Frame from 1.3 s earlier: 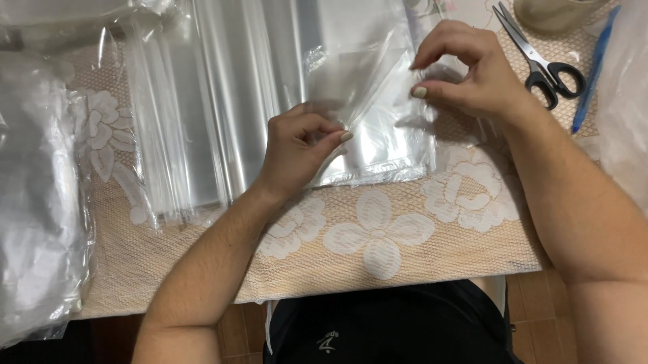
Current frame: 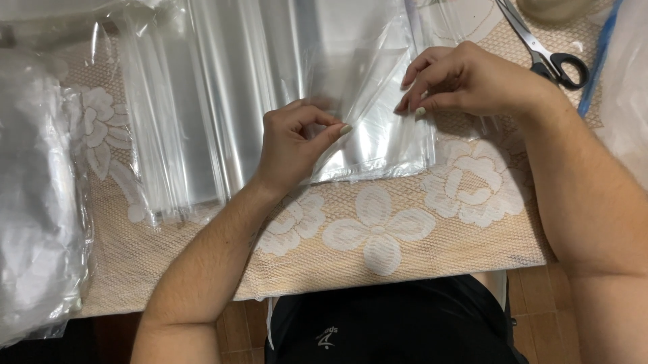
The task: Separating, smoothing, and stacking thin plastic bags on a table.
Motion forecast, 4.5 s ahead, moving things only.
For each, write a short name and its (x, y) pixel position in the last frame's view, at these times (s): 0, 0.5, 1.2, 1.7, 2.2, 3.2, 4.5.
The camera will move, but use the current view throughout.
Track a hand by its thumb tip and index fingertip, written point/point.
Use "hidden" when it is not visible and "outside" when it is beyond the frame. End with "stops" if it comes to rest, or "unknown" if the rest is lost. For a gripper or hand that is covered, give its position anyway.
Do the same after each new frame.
bunch of clear plastic bags: (354, 71) (356, 73) (361, 70) (334, 64) (337, 65) (321, 71) (346, 98)
left hand: (348, 127)/(340, 127) (329, 130)/(351, 114) (356, 143)/(346, 142) (334, 112)/(331, 108) (337, 115)/(323, 114) (323, 115)/(324, 114) (362, 157)/(370, 140)
right hand: (418, 113)/(403, 111) (417, 103)/(399, 103) (406, 99)/(412, 75) (407, 118)/(400, 113) (408, 111)/(401, 103) (349, 99)/outside (338, 72)/(324, 82)

